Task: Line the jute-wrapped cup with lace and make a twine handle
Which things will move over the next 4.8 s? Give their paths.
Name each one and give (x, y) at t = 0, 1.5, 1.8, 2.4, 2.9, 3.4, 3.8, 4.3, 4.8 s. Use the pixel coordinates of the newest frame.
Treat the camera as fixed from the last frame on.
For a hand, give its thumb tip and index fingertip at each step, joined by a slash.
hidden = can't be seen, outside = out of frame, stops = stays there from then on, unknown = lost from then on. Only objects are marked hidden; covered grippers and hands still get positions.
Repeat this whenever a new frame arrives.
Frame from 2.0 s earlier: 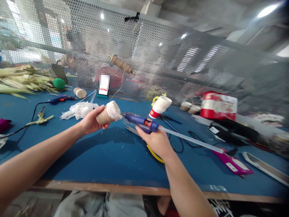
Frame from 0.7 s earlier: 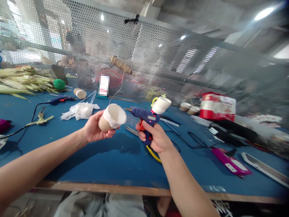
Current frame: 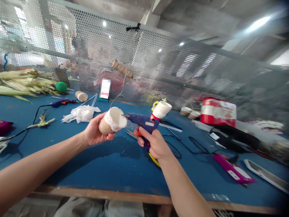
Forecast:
left hand: (109, 113)/(119, 121) (108, 112)/(118, 117) (107, 112)/(117, 115) (109, 113)/(116, 120) (111, 114)/(116, 122) (107, 113)/(117, 116) (107, 113)/(116, 115) (109, 114)/(115, 115) (109, 114)/(116, 119)

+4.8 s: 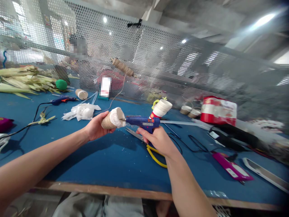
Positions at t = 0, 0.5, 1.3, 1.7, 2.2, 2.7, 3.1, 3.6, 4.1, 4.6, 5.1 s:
jute-wrapped paper cup with white lace rim: (114, 119) (114, 121) (113, 119) (115, 114) (114, 114) (115, 116) (115, 116) (114, 114) (114, 115) (113, 114) (113, 113)
blue hot glue gun with long glue stick: (144, 123) (147, 120) (144, 124) (146, 119) (145, 121) (150, 120) (152, 120) (148, 125) stops
left hand: (109, 112)/(116, 116) (111, 113)/(118, 120) (109, 111)/(115, 115) (108, 112)/(117, 113) (108, 111)/(115, 111) (110, 113)/(116, 114) (110, 114)/(116, 112) (110, 113)/(114, 110) (110, 113)/(113, 111) (109, 113)/(112, 109) (108, 111)/(111, 108)
right hand: (138, 127)/(138, 133) (139, 125)/(141, 130) (139, 129)/(140, 136) (142, 122)/(138, 127) (137, 124)/(134, 131) (142, 124)/(141, 130) (143, 124)/(141, 128) (140, 128)/(140, 128) (140, 128)/(140, 126) stops

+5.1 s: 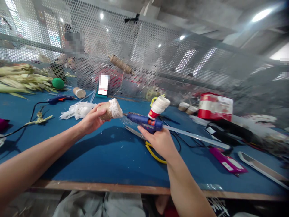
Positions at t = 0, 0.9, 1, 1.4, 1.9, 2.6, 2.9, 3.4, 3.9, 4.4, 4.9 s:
jute-wrapped paper cup with white lace rim: (111, 110) (114, 113) (114, 112) (114, 112) (113, 115) (114, 119) (114, 117) (115, 112) (113, 115) (115, 117) (114, 120)
blue hot glue gun with long glue stick: (146, 122) (144, 116) (143, 117) (140, 118) (143, 120) (146, 119) (153, 117) (141, 117) (143, 120) (145, 121) (148, 119)
left hand: (106, 109)/(109, 106) (106, 113)/(115, 110) (106, 112)/(115, 109) (106, 112)/(115, 108) (109, 114)/(114, 112) (108, 114)/(119, 114) (107, 116)/(118, 111) (108, 121)/(116, 111) (110, 121)/(115, 112) (109, 121)/(117, 118) (107, 117)/(118, 121)
right hand: (139, 127)/(139, 122) (140, 120)/(138, 125) (141, 120)/(138, 125) (137, 121)/(135, 126) (136, 125)/(138, 131) (139, 125)/(141, 131) (145, 122)/(142, 125) (139, 120)/(136, 125) (136, 125)/(138, 132) (138, 126)/(139, 131) (141, 125)/(141, 130)

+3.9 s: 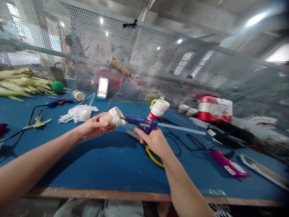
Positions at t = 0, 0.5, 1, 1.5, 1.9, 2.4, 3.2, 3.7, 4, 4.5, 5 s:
jute-wrapped paper cup with white lace rim: (112, 118) (113, 121) (113, 123) (111, 125) (111, 125) (110, 125) (110, 125) (110, 126) (110, 125) (109, 125) (110, 121)
blue hot glue gun with long glue stick: (142, 124) (144, 125) (147, 122) (153, 124) (150, 123) (150, 125) (150, 125) (149, 124) stops
left hand: (108, 124)/(114, 115) (107, 125)/(115, 121) (106, 121)/(117, 125) (104, 116)/(112, 132) (105, 115)/(111, 135) (105, 115)/(111, 134) (106, 115)/(111, 133) (106, 115)/(111, 134) (106, 115)/(111, 135) (105, 115)/(111, 130) (104, 115)/(117, 115)
right hand: (135, 129)/(137, 135) (137, 129)/(138, 135) (140, 129)/(140, 133) (143, 130)/(146, 134) (142, 130)/(146, 135) (142, 131)/(149, 139) (142, 131)/(150, 139) (141, 130)/(144, 133) (140, 130)/(143, 134) (140, 130)/(142, 134) (140, 129)/(141, 134)

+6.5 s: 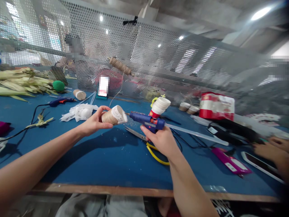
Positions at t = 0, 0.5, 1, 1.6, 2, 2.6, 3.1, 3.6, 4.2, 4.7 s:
blue hot glue gun with long glue stick: (148, 122) (148, 122) (148, 121) (148, 122) (148, 122) (148, 121) (147, 122) (147, 122) (151, 115) (146, 117)
right hand: (142, 126)/(147, 136) (142, 126)/(147, 134) (143, 127)/(148, 136) (142, 127)/(148, 135) (142, 127)/(148, 134) (143, 127)/(148, 133) (142, 127)/(148, 136) (142, 128)/(147, 135) (144, 121)/(143, 123) (139, 123)/(137, 127)

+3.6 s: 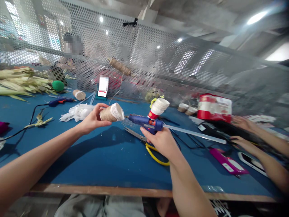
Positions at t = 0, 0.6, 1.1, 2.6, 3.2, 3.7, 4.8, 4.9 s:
blue hot glue gun with long glue stick: (147, 123) (150, 116) (146, 118) (148, 119) (148, 119) (144, 120) (148, 119) (148, 119)
left hand: (111, 123)/(108, 108) (112, 124)/(115, 110) (112, 125)/(115, 111) (110, 126)/(115, 112) (111, 126)/(114, 110) (113, 127)/(112, 110) (115, 129)/(114, 112) (115, 130)/(114, 113)
right hand: (142, 128)/(147, 135) (144, 121)/(143, 124) (138, 123)/(137, 128) (141, 125)/(139, 128) (139, 124)/(137, 130) (136, 126)/(134, 131) (140, 124)/(139, 129) (141, 124)/(139, 128)

